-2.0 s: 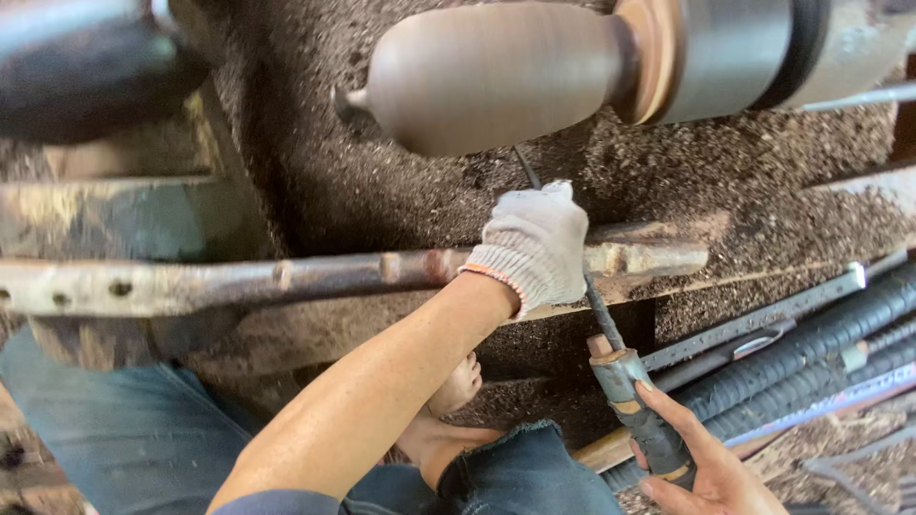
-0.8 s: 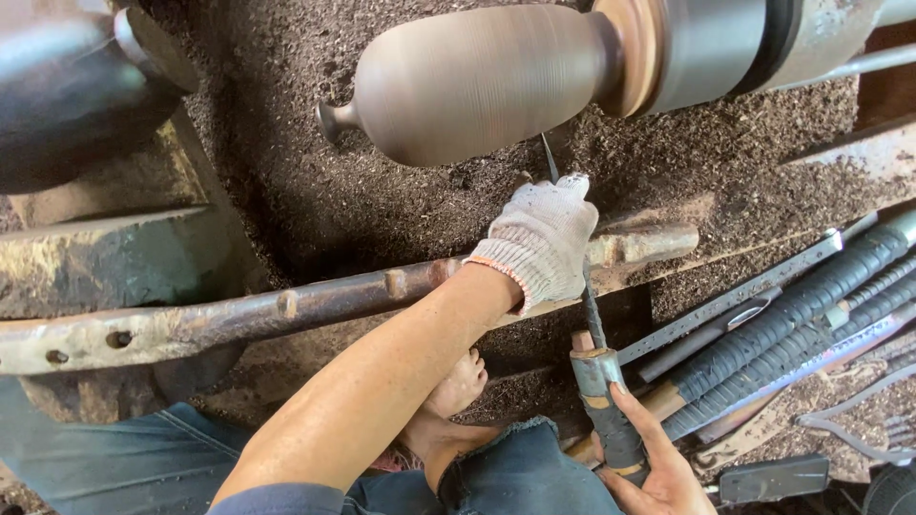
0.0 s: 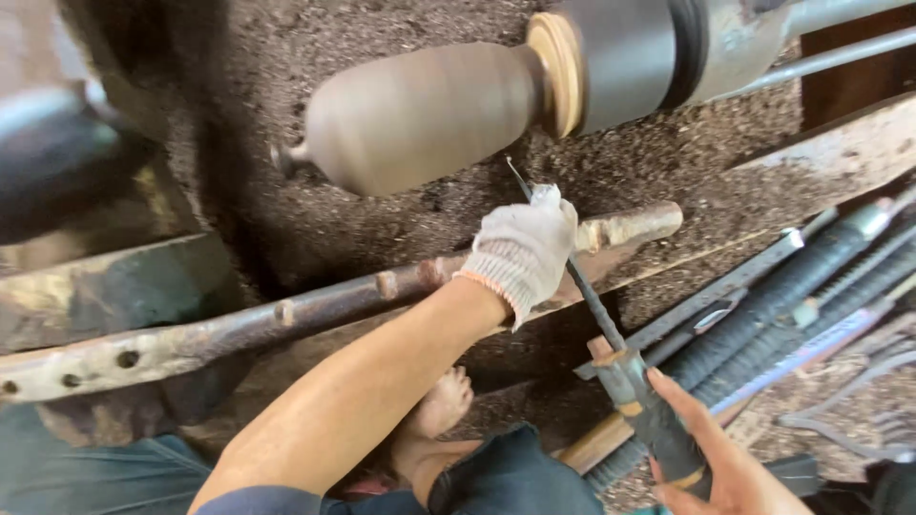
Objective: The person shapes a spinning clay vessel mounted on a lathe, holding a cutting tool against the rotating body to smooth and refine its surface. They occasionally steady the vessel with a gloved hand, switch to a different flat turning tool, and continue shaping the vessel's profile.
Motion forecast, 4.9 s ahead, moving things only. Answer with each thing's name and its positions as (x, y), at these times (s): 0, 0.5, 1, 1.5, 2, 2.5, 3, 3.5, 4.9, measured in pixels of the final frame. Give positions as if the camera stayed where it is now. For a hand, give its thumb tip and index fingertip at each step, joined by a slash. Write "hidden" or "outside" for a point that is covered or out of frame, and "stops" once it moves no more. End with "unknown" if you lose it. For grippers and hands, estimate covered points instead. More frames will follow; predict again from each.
turning tool with black and tan taped handle: (647, 415) (656, 388) (642, 399) (624, 403) (626, 405) (654, 389) (665, 420) (662, 401) (643, 432)
left hand: (560, 204)/(547, 229) (554, 261)/(535, 240) (562, 257)/(551, 232) (561, 267)/(549, 230) (561, 263)/(550, 229) (557, 256)/(541, 224) (577, 176)/(552, 216) (571, 252)/(562, 192) (585, 230)/(600, 191)
right hand: (659, 483)/(657, 390) (669, 459)/(657, 363) (645, 469)/(651, 374) (617, 462)/(630, 364) (622, 465)/(631, 367) (668, 463)/(661, 364) (680, 475)/(670, 404) (668, 477)/(665, 382) unknown

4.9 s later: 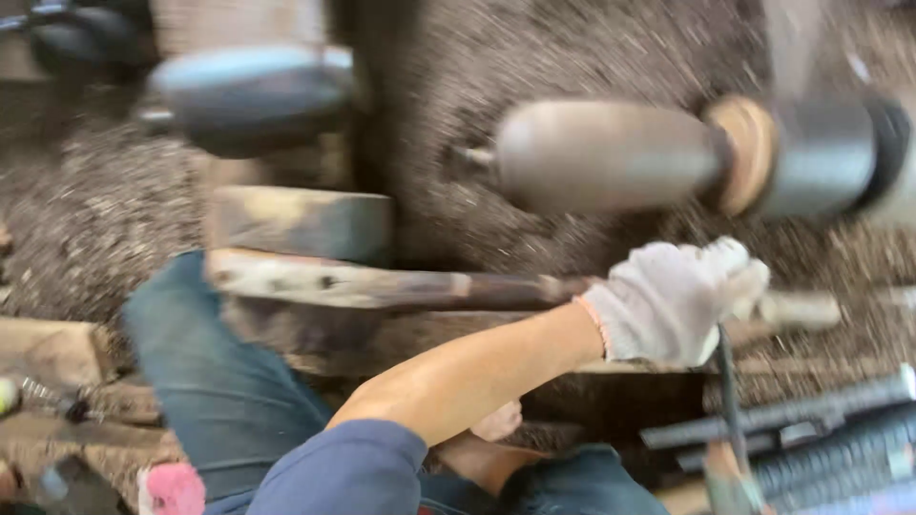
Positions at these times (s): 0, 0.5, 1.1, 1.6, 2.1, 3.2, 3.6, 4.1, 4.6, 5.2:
turning tool with black and tan taped handle: (737, 501) outside outside (763, 511) (765, 497) (755, 499) (758, 500) (741, 512) (743, 514) outside
left hand: (715, 303)/(742, 274) (607, 194)/(657, 124) (553, 257)/(553, 135) (710, 315)/(723, 282) (710, 329)/(704, 294) (713, 328)/(709, 292) (715, 328)/(710, 293) stops

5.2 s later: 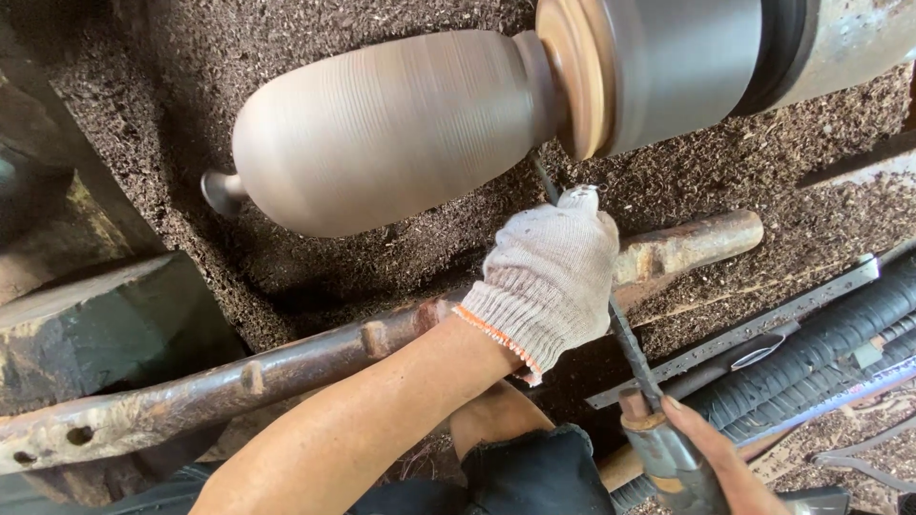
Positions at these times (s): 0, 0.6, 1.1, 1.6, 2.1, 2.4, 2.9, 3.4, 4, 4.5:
turning tool with black and tan taped handle: (681, 479) (696, 478) (684, 476) (681, 481) (680, 481) (676, 479) (672, 476) (658, 485) outside (750, 495)
left hand: (593, 299)/(583, 253) (590, 298)/(571, 270) (591, 296)/(576, 262) (590, 299)/(574, 258) (586, 301)/(572, 254) (586, 309)/(570, 265) (581, 301)/(570, 262) (594, 298)/(608, 255) (467, 175)/(368, 23) (442, 288)/(438, 119)
right hand: (705, 429)/(675, 400) (789, 383)/(762, 323) (716, 477)/(718, 392) (665, 498)/(674, 411) (658, 497)/(668, 406) (657, 495)/(669, 404) (653, 497)/(668, 402) (644, 514)/(661, 420) outside outside

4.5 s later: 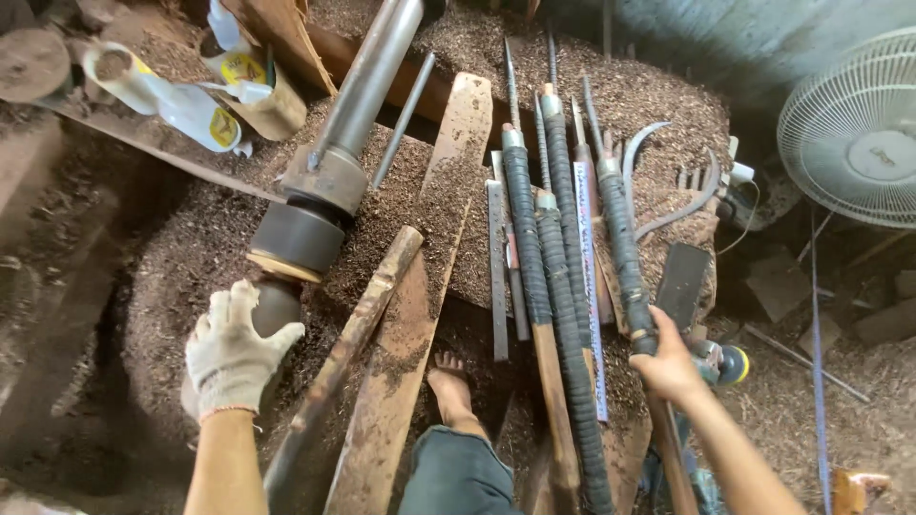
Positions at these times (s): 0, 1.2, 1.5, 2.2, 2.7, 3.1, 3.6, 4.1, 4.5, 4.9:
turning tool with black and tan taped handle: (630, 279) (633, 215) stops
turning tool with black wrapped handle and silver ferrule: (572, 250) (572, 250) (627, 240) (617, 265) (610, 282) (559, 250) (545, 244) (536, 252) (534, 259) (535, 264)
left hand: (302, 333)/(247, 293) (309, 316)/(276, 265) (302, 358)/(280, 306) (270, 352)/(219, 338) (400, 266)/(365, 244) (383, 238)/(389, 245) (401, 258)/(388, 253) stops
right hand: (631, 362)/(650, 306) (601, 328)/(600, 343) (617, 340)/(635, 321) unknown

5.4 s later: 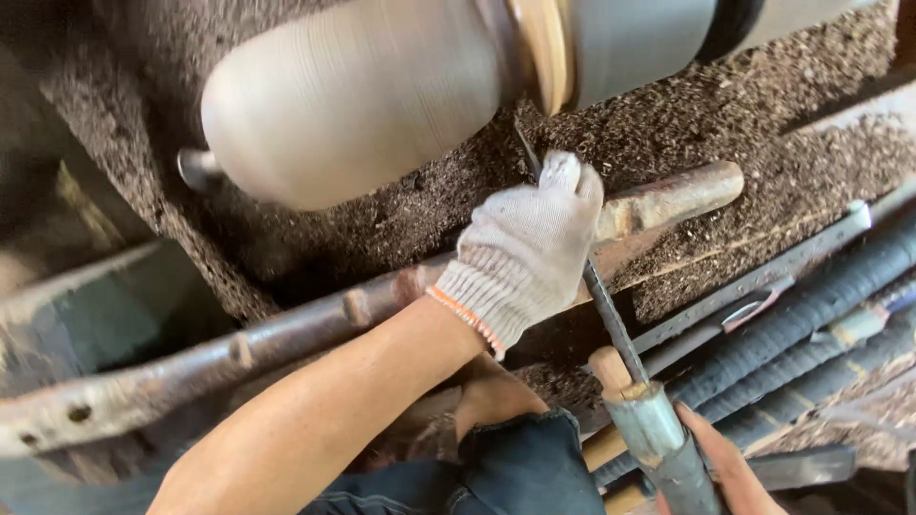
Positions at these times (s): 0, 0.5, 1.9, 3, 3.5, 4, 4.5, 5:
turning tool with black wrapped handle and silver ferrule: (678, 472) (615, 488) (600, 479) (606, 474) (609, 477) (611, 477) (613, 477) (697, 457)
left hand: (565, 254)/(571, 196) (539, 266)/(544, 239) (548, 273)/(552, 234) (552, 283)/(552, 239) (557, 284)/(554, 239) (558, 281)/(561, 235) (558, 262)/(576, 213) (567, 241)/(559, 220)
right hand: (680, 482)/(683, 414) (610, 497)/(621, 423) (606, 449)/(595, 414) (617, 444)/(608, 410) (620, 446)/(613, 412) (623, 443)/(614, 414) (633, 449)/(623, 423) (714, 495)/(703, 419)

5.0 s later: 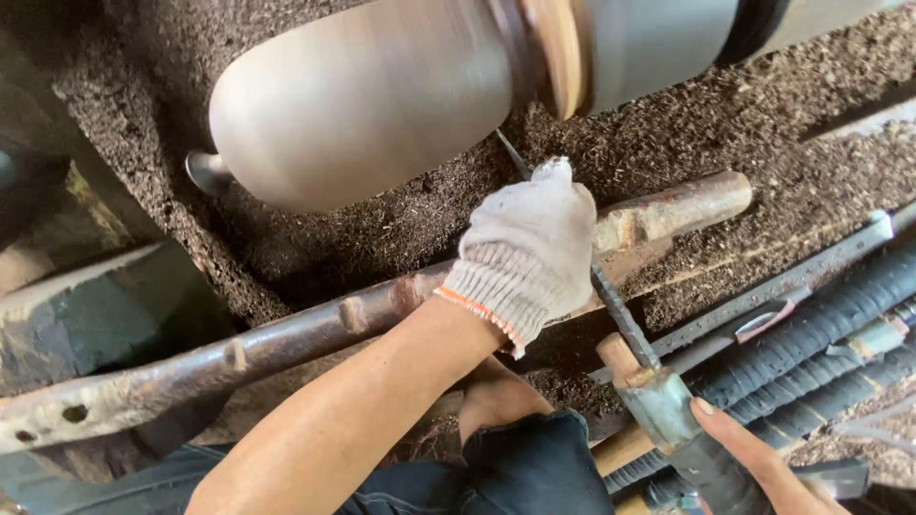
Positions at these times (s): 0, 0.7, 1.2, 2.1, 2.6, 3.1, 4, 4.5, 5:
turning tool with black wrapped handle and silver ferrule: (703, 465) (687, 459) (684, 461) (675, 462) (673, 496) (629, 502) (624, 497) stops
left hand: (563, 251)/(555, 229) (572, 265)/(565, 235) (569, 276)/(558, 229) (569, 279)/(558, 234) (580, 240)/(564, 204) (545, 294)/(550, 250) (548, 301)/(550, 253) (550, 289)/(555, 248) (552, 297)/(553, 256)
right hand: (725, 501)/(711, 424) (686, 485)/(699, 409) (676, 485)/(690, 414) (656, 479)/(679, 410) (679, 483)/(665, 446) (638, 446)/(610, 446) (634, 447)/(604, 443) (632, 443)/(599, 440) (628, 436)/(597, 427)

